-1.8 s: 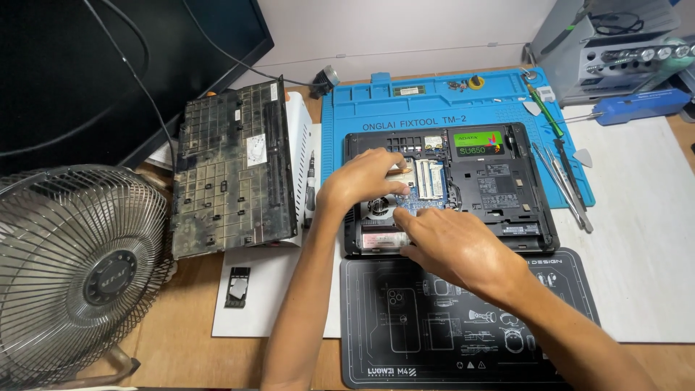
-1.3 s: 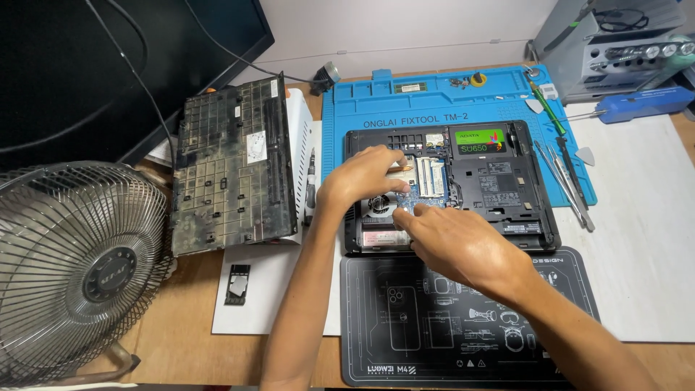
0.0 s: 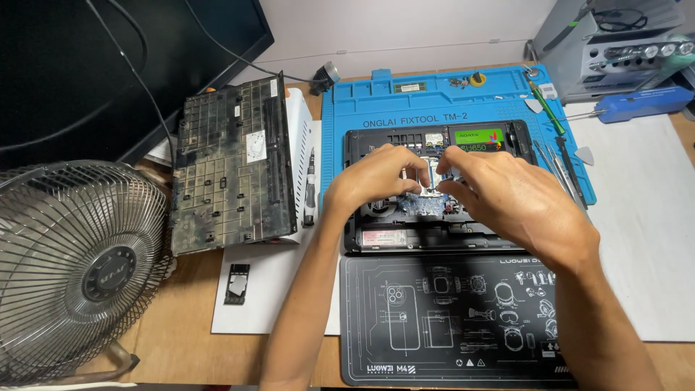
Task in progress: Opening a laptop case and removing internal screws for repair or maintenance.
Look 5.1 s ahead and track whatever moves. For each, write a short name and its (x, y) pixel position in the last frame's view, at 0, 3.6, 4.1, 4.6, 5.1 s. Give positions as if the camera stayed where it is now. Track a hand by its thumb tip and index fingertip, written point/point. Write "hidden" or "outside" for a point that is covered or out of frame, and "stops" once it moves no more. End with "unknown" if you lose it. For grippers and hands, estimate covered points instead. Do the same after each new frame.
black precision screwdriver with silver cap: hidden hidden hidden (583, 210) (537, 209)
left hand: (421, 193)/(427, 190) (366, 121)/(365, 112) (374, 130)/(373, 130) (376, 129)/(374, 131) (380, 128)/(377, 132)

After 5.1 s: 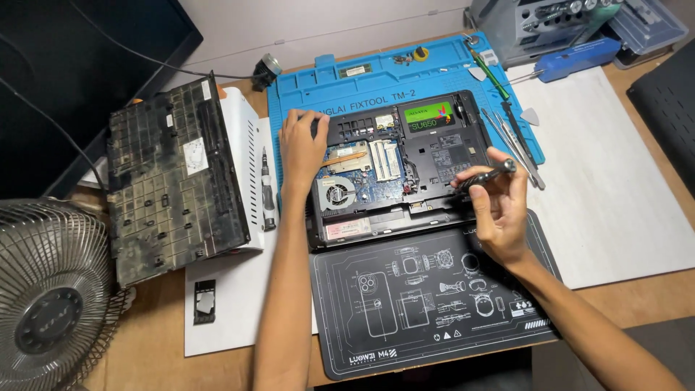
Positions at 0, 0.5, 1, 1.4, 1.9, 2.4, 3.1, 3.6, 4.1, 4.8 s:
black precision screwdriver with silver cap: (484, 178) (466, 201) (471, 211) (467, 212) (468, 208) (464, 210) (466, 206) stops
right hand: (474, 187)/(492, 158) (458, 211)/(483, 190) (456, 217)/(489, 206) (455, 217)/(486, 202) (457, 217)/(482, 203) (455, 216)/(479, 205) (458, 214)/(480, 204) (454, 214)/(478, 201) stops

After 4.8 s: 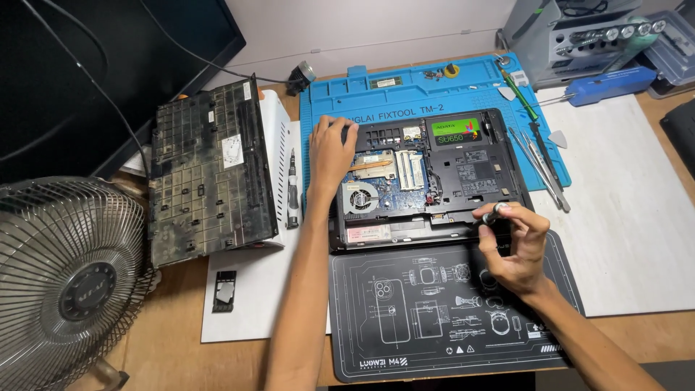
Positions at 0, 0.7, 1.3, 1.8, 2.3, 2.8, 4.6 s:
black precision screwdriver with silver cap: (490, 217) (490, 217) (499, 207) (529, 200) (526, 203) (529, 203) (503, 208)
left hand: (354, 125)/(353, 128) (355, 125)/(353, 127) (378, 114)/(380, 120) (471, 225)/(472, 213) (476, 217)/(458, 216) (432, 202)/(439, 208) unknown
right hand: (476, 226)/(502, 213) (477, 225)/(502, 213) (489, 219)/(519, 198) (518, 200)/(570, 193) (513, 206)/(566, 200) (517, 208)/(560, 199) (494, 222)/(518, 203)

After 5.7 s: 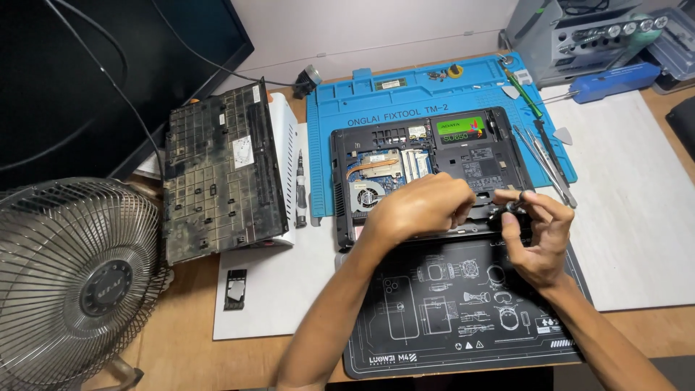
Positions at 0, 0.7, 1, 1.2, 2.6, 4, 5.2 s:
left hand: (437, 215)/(449, 226) (440, 213)/(447, 224) (440, 212)/(447, 223) (436, 209)/(445, 221) (443, 211)/(450, 217) (452, 218)/(452, 216) (456, 226)/(452, 223)

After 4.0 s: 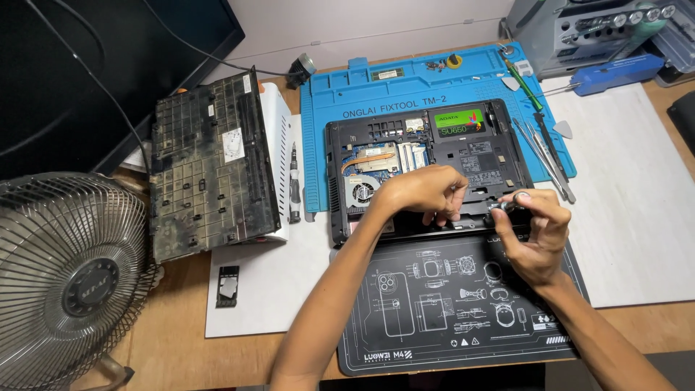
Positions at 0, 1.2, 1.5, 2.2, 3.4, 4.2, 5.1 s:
left hand: (449, 213)/(450, 212) (454, 222)/(449, 219) (453, 221)/(451, 219) (445, 217)/(455, 219) (454, 220)/(456, 219) (455, 220)/(453, 219) (459, 223)/(453, 220)

